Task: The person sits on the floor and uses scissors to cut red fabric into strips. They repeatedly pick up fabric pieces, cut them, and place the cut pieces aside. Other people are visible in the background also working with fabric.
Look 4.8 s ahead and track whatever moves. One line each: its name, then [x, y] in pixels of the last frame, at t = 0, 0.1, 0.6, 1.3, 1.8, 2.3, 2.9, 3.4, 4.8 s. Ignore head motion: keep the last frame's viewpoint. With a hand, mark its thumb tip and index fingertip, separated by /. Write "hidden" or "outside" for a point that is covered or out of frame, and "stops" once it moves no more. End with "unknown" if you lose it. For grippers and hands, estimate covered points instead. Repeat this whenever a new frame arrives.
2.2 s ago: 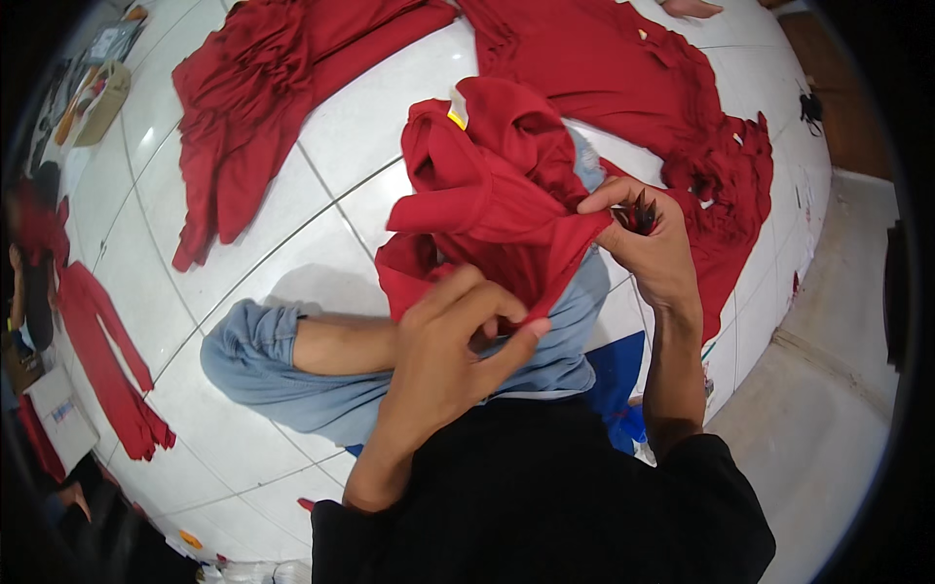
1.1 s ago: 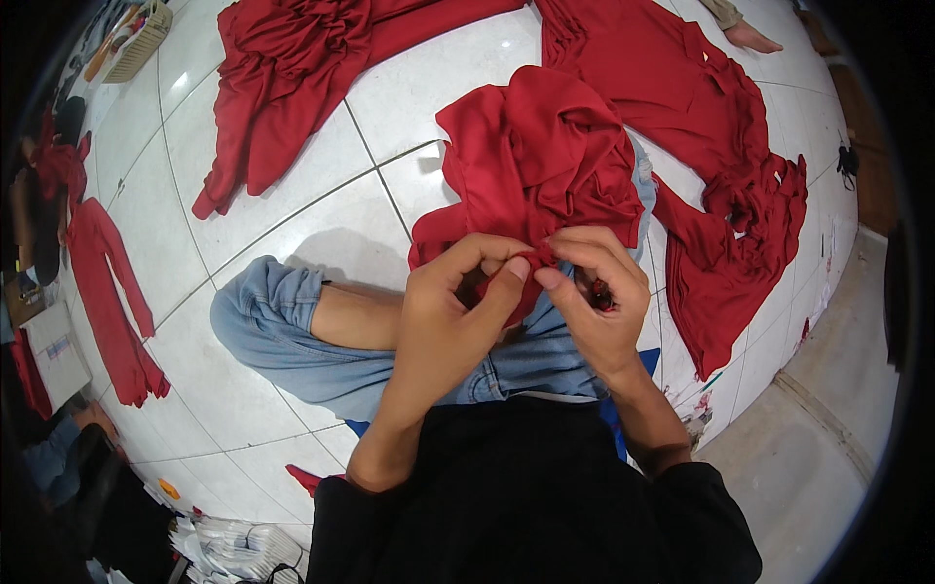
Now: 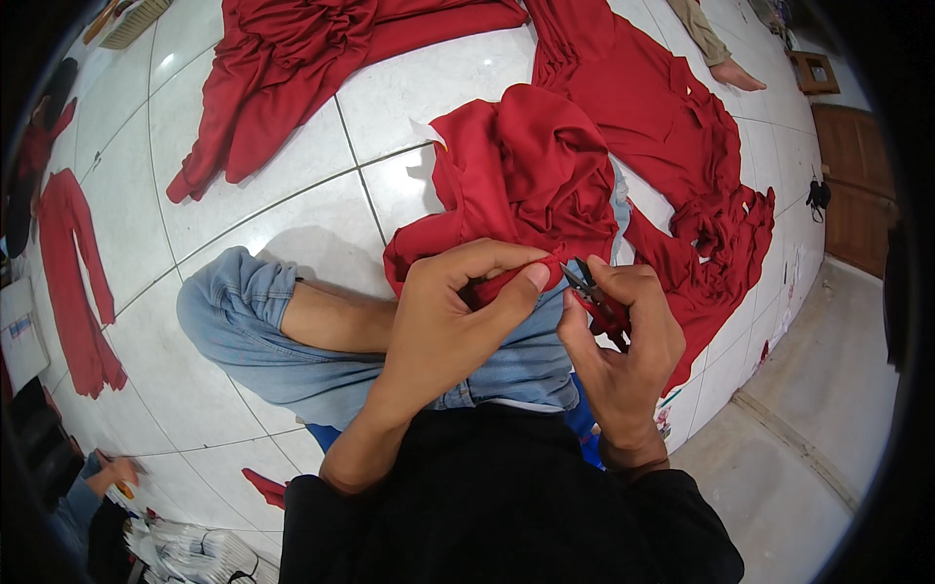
red shirt: [523, 172] [522, 173] [527, 170] [534, 174] [521, 173] [519, 194] [530, 196] [506, 179] [585, 202]
red fabric strip: [416, 248] [416, 248] [418, 248] [428, 248] [420, 247] [419, 253] [416, 248] [412, 277] [473, 369]
small thread snips: [593, 295] [592, 295] [630, 299] [646, 291] [721, 287] hidden hidden hidden [544, 298]
left hand: [540, 277]/[540, 259] [542, 277]/[542, 259] [549, 280]/[547, 264] [546, 301]/[551, 278] [505, 311]/[502, 297] [543, 301]/[524, 286] [493, 268]/[492, 262] [444, 323]/[421, 303] [479, 332]/[473, 334]
right hand: [572, 296]/[591, 267] [570, 299]/[590, 269] [597, 287]/[634, 255] [612, 290]/[618, 295] [697, 276]/[690, 283] [699, 256]/[690, 260] [771, 334]/[769, 333] [676, 429]/[680, 426] [551, 289]/[537, 259]

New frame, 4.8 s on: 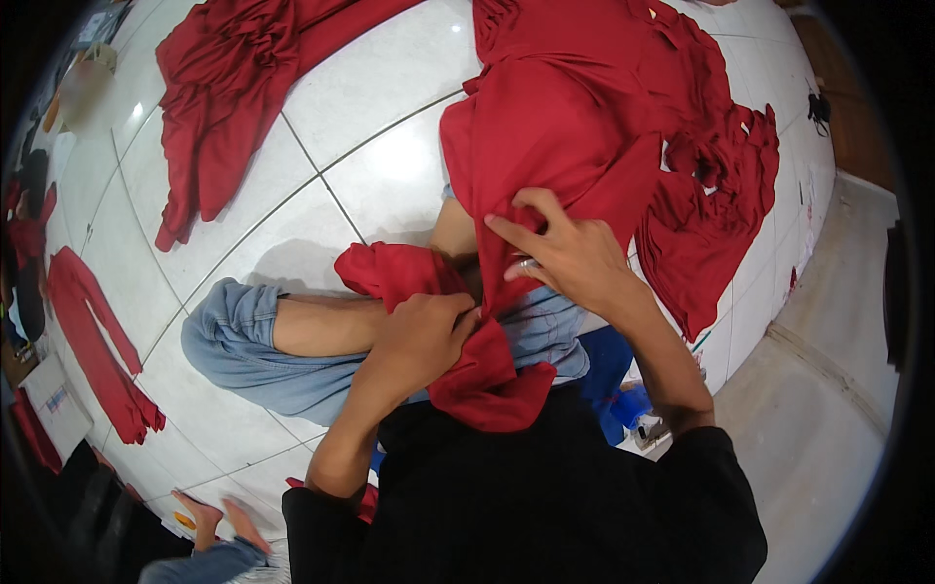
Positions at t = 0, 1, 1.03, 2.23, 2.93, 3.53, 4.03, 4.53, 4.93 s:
red fabric strip: [467, 350] [475, 379] [475, 378] stops
small thread snips: [529, 264] [566, 291] [566, 290] [513, 286] stops
left hand: [466, 312]/[463, 315] [502, 312]/[503, 281] [502, 311]/[503, 280] [503, 317]/[505, 277] [498, 303]/[502, 281] [505, 306]/[502, 278] [504, 304]/[503, 279] stops
right hand: [535, 253]/[511, 225] [557, 290]/[555, 274] [556, 288]/[553, 273] [534, 306]/[526, 278] [554, 295]/[536, 281] [543, 301]/[534, 272] [541, 302]/[534, 275] [538, 301]/[525, 275] [548, 297]/[533, 274]

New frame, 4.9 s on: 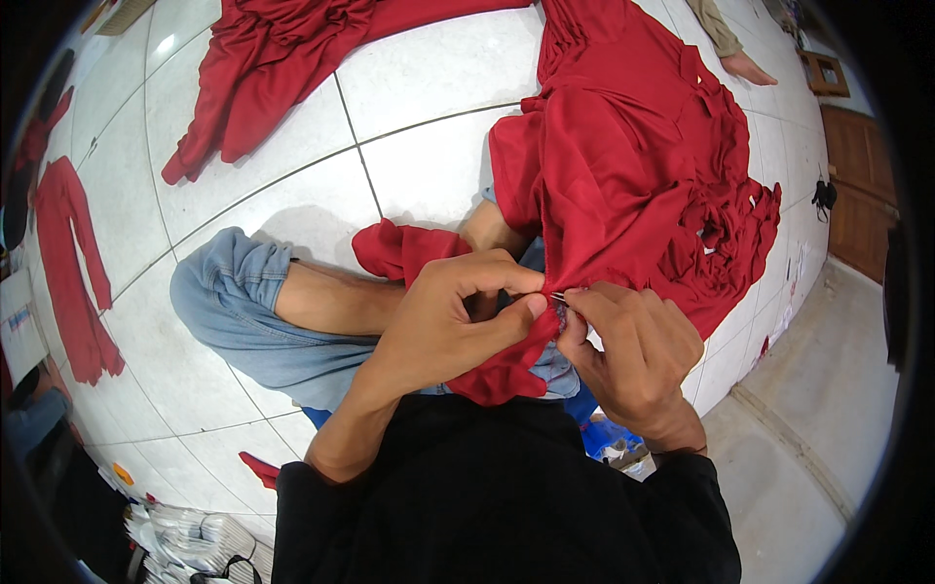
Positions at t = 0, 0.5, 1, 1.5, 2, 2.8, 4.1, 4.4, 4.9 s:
red shirt: [602, 182] [601, 183] [602, 184] [603, 185] [601, 184] [593, 174] [584, 190] stops
red fabric strip: [500, 372] [499, 372] [500, 372] [501, 372] [499, 372] [505, 342] [207, 317] [200, 328] [221, 405]
small thread snips: [562, 298] [557, 299] [560, 298] [557, 297] [554, 298] [621, 282] hidden [720, 269] [663, 290]
left hand: [539, 307]/[543, 287] [541, 308]/[542, 287] [535, 311]/[545, 291] [540, 309]/[546, 285] [538, 311]/[544, 287] [527, 297]/[520, 292] [51, 438]/[49, 371] [83, 507]/[71, 464] [157, 419]/[167, 419]
right hand: [583, 314]/[583, 289] [586, 311]/[574, 294] [579, 317]/[580, 291] [578, 315]/[579, 287] [572, 315]/[577, 288] [575, 248]/[581, 244] [419, 355]/[414, 327] [706, 261]/[696, 256] [679, 367]/[680, 375]

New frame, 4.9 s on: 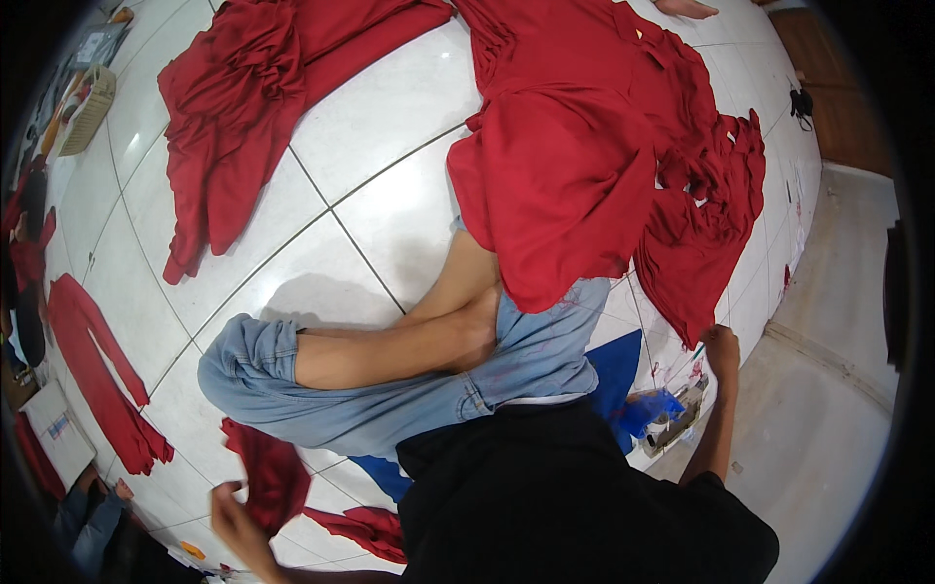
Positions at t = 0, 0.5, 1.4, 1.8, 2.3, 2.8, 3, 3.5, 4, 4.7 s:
red shirt: [552, 190] [555, 192] [550, 175] [497, 170] [464, 162] [420, 181] [404, 169] [400, 169] [400, 18] [401, 338]
red fabric strip: [270, 470] [295, 462] stops
small thread snips: [653, 267] [588, 310] hidden hidden hidden hidden hidden hidden hidden hidden
left hand: [214, 495]/[224, 493] [466, 308]/[472, 266] [482, 138]/[479, 142] [407, 159]/[405, 144] [382, 182]/[383, 176] [297, 284]/[283, 262] [361, 204]/[321, 170] [363, 100]/[344, 97] unknown
right hand: [701, 327]/[705, 334] [568, 293]/[573, 274] [700, 310]/[708, 323] [766, 418]/[758, 429] [661, 482]/[658, 489] [725, 434]/[730, 436] [758, 319]/[766, 311] [500, 165]/[516, 130] [786, 169]/[767, 151] [432, 229]/[392, 195]

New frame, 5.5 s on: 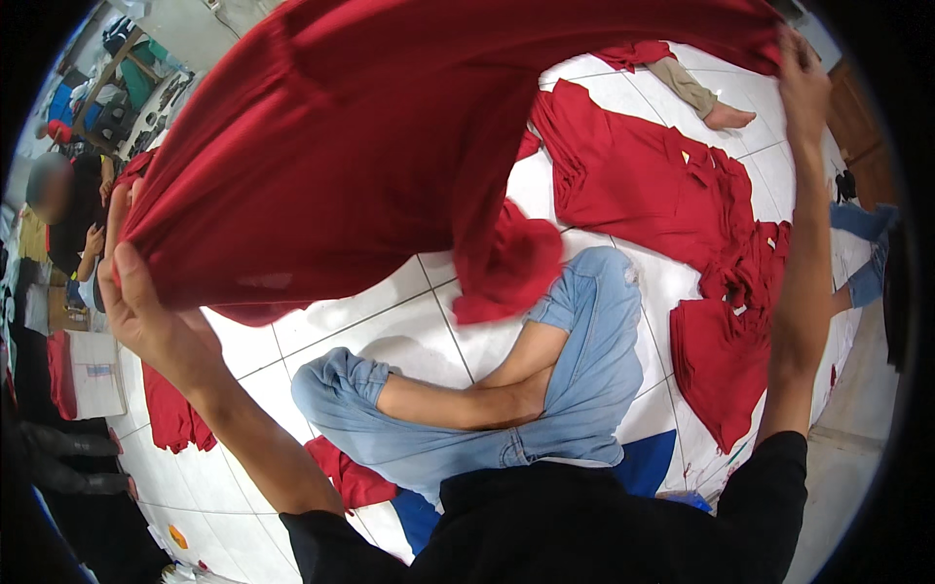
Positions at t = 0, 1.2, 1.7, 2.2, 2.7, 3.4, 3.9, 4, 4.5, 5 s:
red shirt: [394, 139] [536, 270] [530, 267] [520, 273] [509, 274] [516, 274] [517, 272] [520, 274] [525, 275] [527, 283]
small thread snips: hidden hidden [648, 317] [615, 338] [592, 353] [588, 351] [577, 350] [568, 353] [651, 373] [623, 460]
left hand: [116, 249]/[129, 210] [620, 363]/[624, 368] [601, 345]/[601, 354] [570, 356]/[574, 355] [571, 357]/[577, 349] [570, 357]/[572, 355] [568, 361]/[568, 358] [562, 367]/[561, 366] [633, 301]/[638, 289] [525, 289]/[523, 274]
right hand: [776, 35]/[773, 26] [699, 434]/[699, 430] [611, 322]/[610, 319] [602, 348]/[613, 318] [586, 356]/[589, 339] [593, 356]/[589, 339] [584, 362]/[581, 341] [580, 369]/[577, 346] [629, 362]/[639, 356] [616, 454]/[628, 440]

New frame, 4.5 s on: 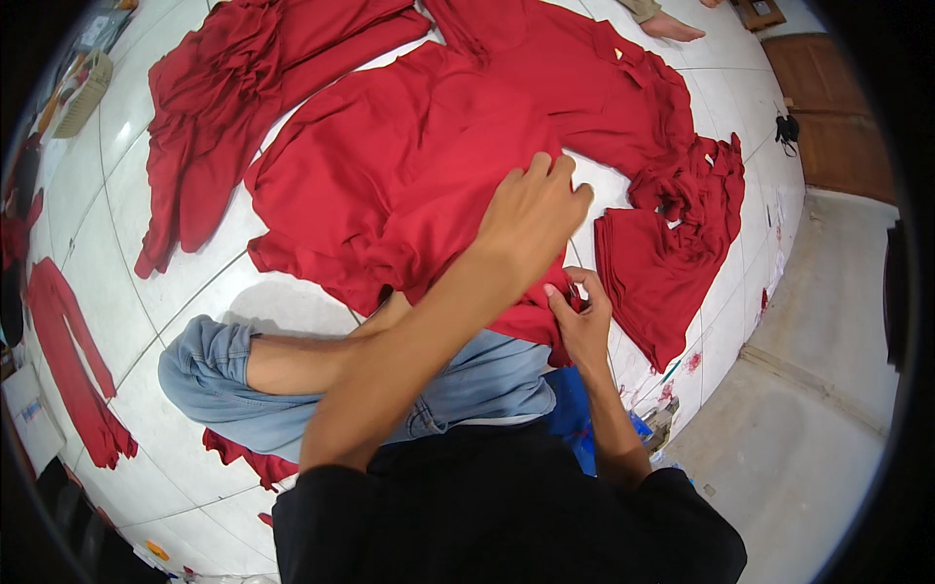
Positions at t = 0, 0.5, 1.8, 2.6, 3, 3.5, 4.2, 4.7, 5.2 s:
red shirt: [409, 182] [411, 194] [360, 217] [359, 226] [358, 222] [368, 228] [533, 116] [444, 208] [441, 200]
small thread snips: [579, 298] [555, 408] [526, 286] [505, 303] [506, 302] [519, 311] [646, 321] [547, 388] [533, 275]
left hand: [556, 214]/[563, 199] [403, 206]/[399, 185] [444, 280]/[461, 276] [446, 292]/[460, 292] [446, 290]/[459, 286] [396, 335]/[388, 334] outside [368, 267]/[356, 261] [477, 275]/[475, 255]
right hand: [550, 285]/[562, 277] [545, 401]/[557, 383] [503, 284]/[513, 247] [501, 302]/[500, 284] [492, 305]/[495, 279] [488, 315]/[503, 268] [613, 282]/[642, 275] [520, 388]/[525, 374] [500, 261]/[503, 263]

